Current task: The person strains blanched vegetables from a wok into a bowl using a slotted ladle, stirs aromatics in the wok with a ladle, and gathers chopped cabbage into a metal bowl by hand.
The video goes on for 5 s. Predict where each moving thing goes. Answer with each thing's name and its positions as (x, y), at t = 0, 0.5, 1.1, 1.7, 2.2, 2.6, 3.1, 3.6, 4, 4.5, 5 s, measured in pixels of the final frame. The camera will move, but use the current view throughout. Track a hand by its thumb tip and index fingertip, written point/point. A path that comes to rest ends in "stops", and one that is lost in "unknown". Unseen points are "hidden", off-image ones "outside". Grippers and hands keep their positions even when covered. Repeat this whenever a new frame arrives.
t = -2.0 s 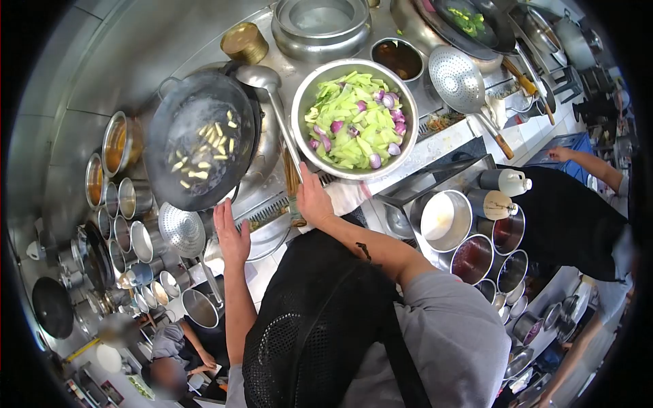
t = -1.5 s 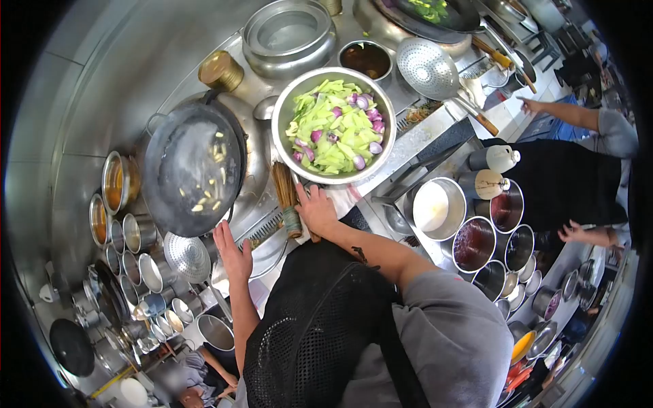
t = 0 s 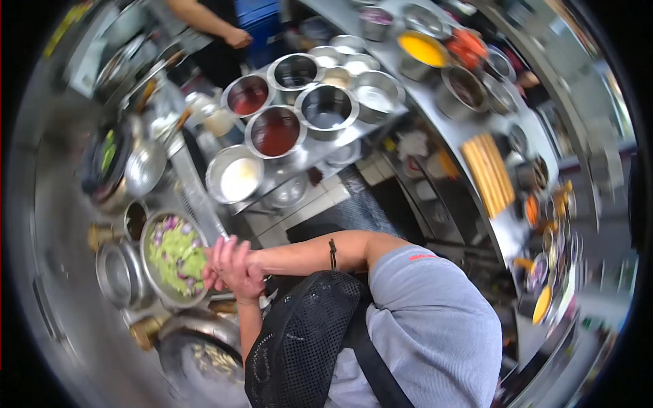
small steel bowl: (530, 210) (530, 210) (530, 210) (530, 210) (530, 210) (530, 210) (520, 222) (325, 392) outside (324, 392) (474, 262)
carrot slices: (532, 210) (532, 210) (532, 210) (532, 210) (532, 210) (532, 210) (518, 220) (308, 381) (223, 382) stops
left hand: (258, 266)/(240, 242) (324, 243)/(316, 233) (391, 210)/(395, 200) (473, 163)/(478, 154) (473, 151)/(481, 141) (472, 150)/(478, 140) (491, 182)/(498, 180) (483, 263)/(486, 271) (414, 313)/(413, 324) (366, 363)/(372, 369) (466, 252)/(469, 256)
right hand: (210, 250)/(202, 257) (359, 267)/(346, 250) (464, 229)/(461, 226) (535, 257)/(526, 244) (525, 238)/(518, 222) (531, 227)/(523, 232) (519, 227)/(514, 234) (319, 379)/(301, 387) (181, 392)/outside (313, 381)/(310, 386) (388, 309)/(392, 312)

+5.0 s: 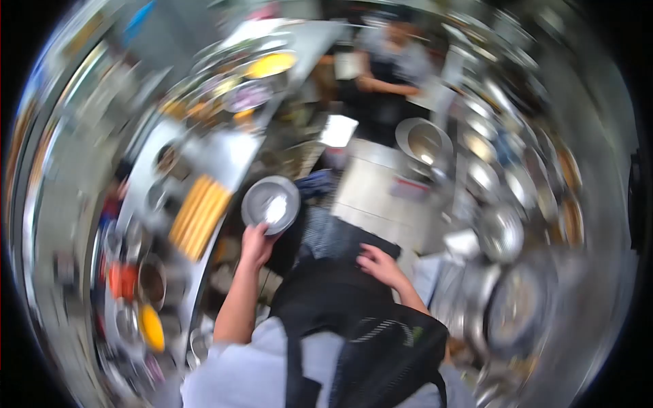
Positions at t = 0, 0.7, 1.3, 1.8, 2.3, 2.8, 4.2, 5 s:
small steel bowl: (270, 205) (153, 193) (154, 202) (154, 202) (154, 202) hidden hidden hidden
left hand: (267, 224)/(268, 214) (156, 201)/(157, 207) (180, 189)/(179, 194) (265, 188)/(270, 184) (302, 137)/(303, 140) (376, 106)/(381, 107) (442, 48)/(445, 49) (413, 28)/(413, 28)
right hand: (359, 259)/(361, 245) (322, 214)/(326, 206) (315, 215)/(321, 209) (355, 242)/(359, 240) (390, 215)/(388, 219) (436, 114)/(435, 116) (453, 81)/(460, 83) (472, 82)/(475, 85)

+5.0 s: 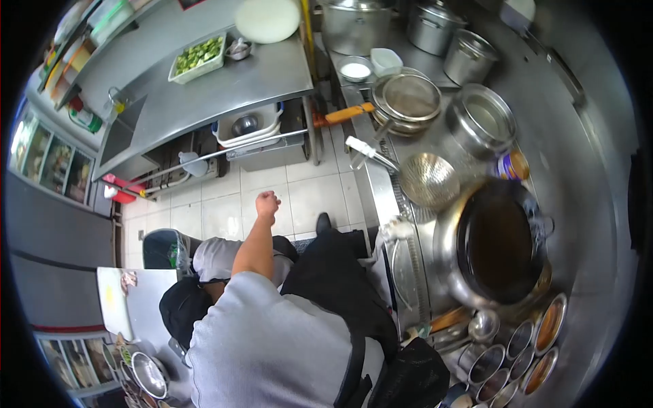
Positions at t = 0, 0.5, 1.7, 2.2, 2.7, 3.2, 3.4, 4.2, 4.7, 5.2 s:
steel mixing bowl: (245, 125) hidden (144, 192) (92, 234) (79, 256) (82, 292) (91, 318) (125, 403) outside outside
left hand: (274, 194)/(273, 191) (237, 123)/(235, 124) (153, 204)/(149, 207) (98, 245)/(95, 243) (85, 252)/(86, 257) (83, 283)/(87, 290) (88, 309)/(95, 317) (121, 398)/(128, 405) outside outside
right hand: (413, 358)/(418, 355) (276, 95)/(282, 99) (165, 103)/(166, 106) (112, 150)/(114, 152) (74, 216)/(76, 218) (95, 236)/(96, 234) (98, 253)/(98, 251) (117, 379)/(118, 377) outside outside

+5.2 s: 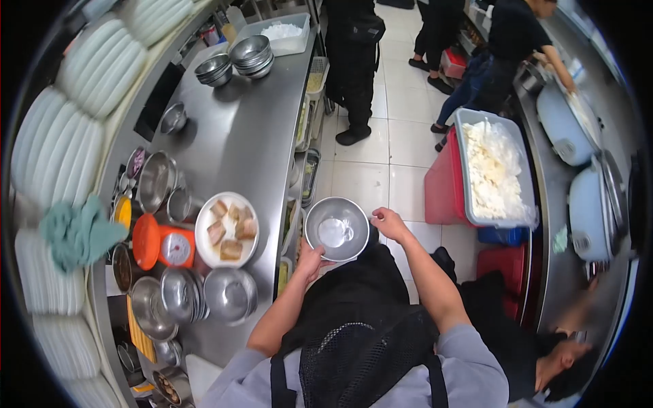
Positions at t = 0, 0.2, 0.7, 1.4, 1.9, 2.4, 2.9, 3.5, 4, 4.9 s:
steel mixing bowl: (337, 228) (337, 193) (321, 170) (291, 179) (290, 157) (294, 132) (289, 131) (264, 160) (268, 157) (278, 138)
chopped cabbage portion: (303, 120) (303, 120) (303, 120) (303, 120) (303, 120) (299, 116) (292, 129) (285, 128) (281, 134) (289, 122)
left hand: (323, 252)/(313, 232) (326, 210)/(316, 198) (308, 174)/(302, 174) (286, 197)/(285, 198) (271, 172)/(267, 171) (276, 139)/(273, 136) (273, 136)/(269, 133) (258, 170)/(252, 168) (252, 169)/(247, 167) (259, 160)/(253, 156)
right hand: (372, 219)/(374, 213) (365, 167)/(365, 161) (308, 111)/(305, 103) (265, 136)/(257, 117) (268, 130)/(261, 117) (272, 107)/(265, 99) (283, 123)/(275, 117) (266, 122)/(259, 106) (280, 137)/(269, 124) (274, 119)/(266, 107)

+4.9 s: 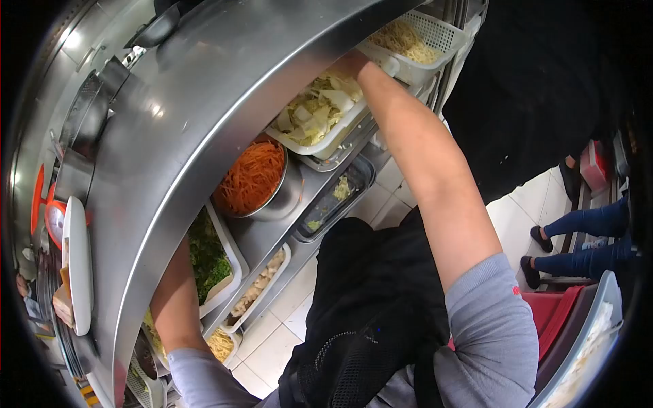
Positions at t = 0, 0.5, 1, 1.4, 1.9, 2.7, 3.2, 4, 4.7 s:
steel mixing bowl: (280, 116) (304, 99) (284, 99) (295, 112) (363, 99) hidden hidden hidden (57, 256)
chopped cabbage portion: (321, 94) (307, 90) (289, 92) (298, 108) (361, 101) hidden hidden hidden (53, 261)
left hand: (181, 154)/(194, 137) (256, 95)/(270, 90) (254, 106)/(260, 95) (269, 103)/(276, 93) (320, 133)/(320, 117) unknown
right hand: (296, 72)/(297, 46) (289, 97)/(279, 64) (296, 54)/(297, 38) (266, 75)/(267, 57) (319, 89)/(332, 62) unknown

